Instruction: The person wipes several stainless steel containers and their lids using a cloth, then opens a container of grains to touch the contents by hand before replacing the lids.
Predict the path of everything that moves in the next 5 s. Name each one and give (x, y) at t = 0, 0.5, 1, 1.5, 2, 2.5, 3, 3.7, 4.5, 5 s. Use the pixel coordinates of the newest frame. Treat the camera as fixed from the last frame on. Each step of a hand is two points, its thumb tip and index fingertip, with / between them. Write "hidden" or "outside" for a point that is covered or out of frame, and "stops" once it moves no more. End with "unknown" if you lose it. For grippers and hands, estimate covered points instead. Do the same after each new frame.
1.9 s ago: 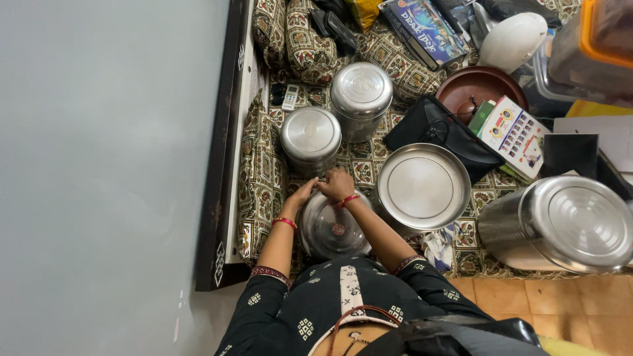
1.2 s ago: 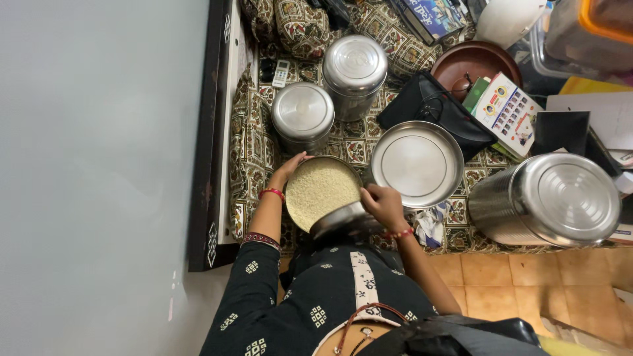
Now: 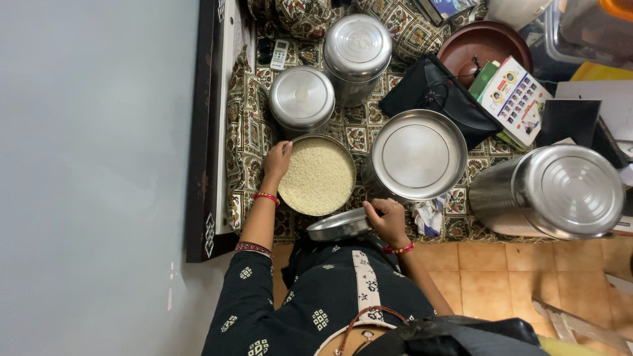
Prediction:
steel lid with red sticker: (340, 225) (337, 225) (344, 224) (342, 225) (338, 225) (337, 224) (337, 224) (340, 223) (346, 208) (319, 176)
left hand: (290, 144)/(287, 143) (342, 189)/(346, 180) (332, 178)/(339, 171) (310, 183)/(310, 172) (303, 184)/(308, 178) (297, 191)/(301, 191) (309, 180)/(318, 174) (321, 176)/(323, 169) (305, 172)/(312, 167) (295, 157)/(286, 144)
right hand: (365, 202)/(371, 213) (361, 203)/(369, 215) (370, 203)/(376, 216) (368, 202)/(374, 213) (364, 201)/(371, 213) (365, 201)/(371, 214) (365, 201)/(372, 214) (367, 201)/(373, 214) (368, 182)/(370, 187) (329, 141)/(329, 137)

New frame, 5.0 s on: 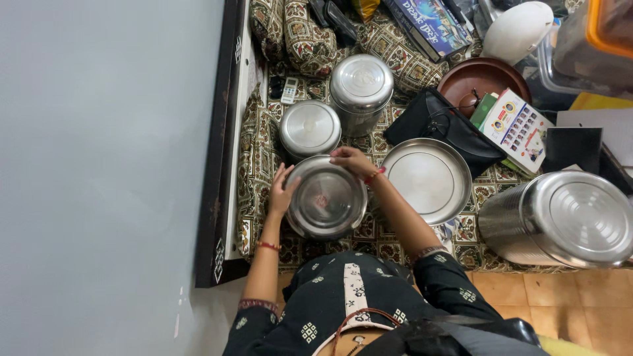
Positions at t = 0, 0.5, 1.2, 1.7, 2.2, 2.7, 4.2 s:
left hand: (301, 178)/(292, 167) (309, 172)/(298, 165) (309, 171)/(295, 167) (301, 178)/(284, 167) (300, 179)/(284, 170) (289, 129)/(280, 132) (341, 71)/(331, 81)
right hand: (333, 163)/(332, 159) (317, 167)/(325, 160) (319, 162)/(333, 159) (331, 173)/(344, 156) (336, 173)/(346, 162) (332, 122)/(345, 120) (390, 73)/(390, 84)

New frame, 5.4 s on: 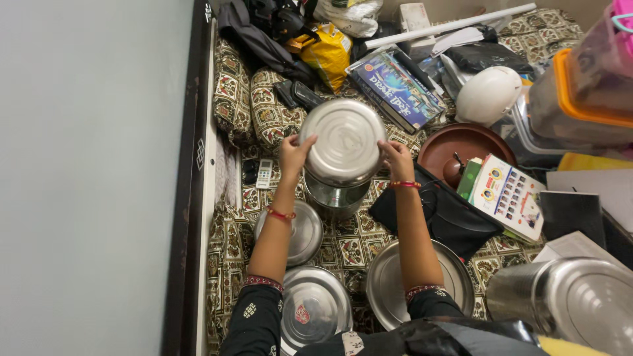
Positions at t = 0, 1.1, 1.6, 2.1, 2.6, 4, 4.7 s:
small steel container with lid: (293, 232) (293, 232) (293, 232) (293, 232) (285, 235) (289, 303) outside
shiny ringed steel lid: (342, 140) (330, 167) (335, 174) stops
left hand: (317, 137)/(298, 138) (310, 172)/(295, 169) (319, 180)/(302, 176) (319, 184)/(304, 179) (264, 222)/(256, 230) (330, 350)/(317, 342) (298, 324)/(286, 294)
right hand: (382, 142)/(382, 143) (351, 165)/(360, 158) (356, 167)/(369, 161) (357, 169)/(371, 163) (306, 225)/(316, 223) (373, 253)/(339, 249) (356, 289)/(342, 279)

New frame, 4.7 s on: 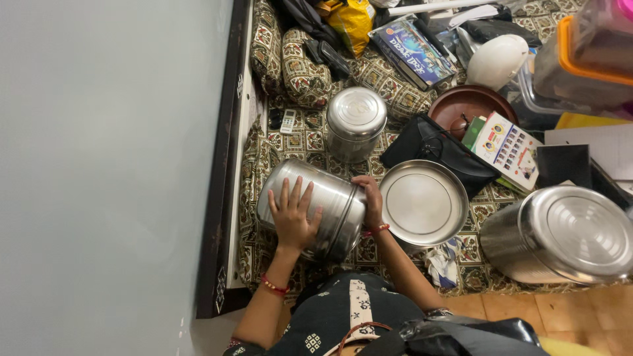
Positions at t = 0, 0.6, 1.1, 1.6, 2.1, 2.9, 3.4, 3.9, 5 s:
small steel container with lid: (313, 209) (314, 211) (316, 205) (316, 208) (316, 206) (316, 210) (316, 211) (309, 214) (306, 165)
left hand: (319, 207)/(310, 184) (315, 193)/(307, 180) (310, 186)/(308, 173) (310, 183)/(305, 174) (307, 181)/(303, 172) (296, 198)/(291, 187) (294, 206)/(288, 195) (289, 216)/(283, 203) (290, 155)/(281, 152)
right hand: (368, 187)/(355, 184) (358, 204)/(359, 201) (374, 207)/(358, 199) (371, 214)/(366, 207) (426, 239)/(449, 239) (450, 227)/(446, 224) (440, 235)/(471, 224) (356, 216)/(356, 188) (323, 161)/(332, 147)

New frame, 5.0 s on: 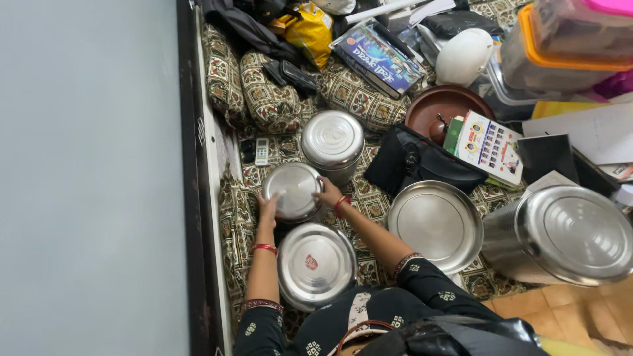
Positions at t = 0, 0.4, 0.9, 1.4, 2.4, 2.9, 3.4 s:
small steel container with lid: (294, 193) (289, 194) (303, 184) stops
large steel container with lid: (559, 236) (559, 236) (559, 236) (559, 236) (558, 232) (541, 226) (552, 279)
left hand: (276, 188)/(266, 184) (284, 209)/(259, 199) (385, 231)/(380, 232) (559, 348)/(583, 325) (526, 250)/(504, 233) (505, 227)/(483, 215) (503, 205)/(493, 207)
right hand: (311, 189)/(318, 171) (340, 214)/(338, 200) (497, 249)/(500, 238) (616, 325)/(595, 291) (582, 227)/(608, 221) (543, 178)/(550, 180) (593, 249)/(599, 242)

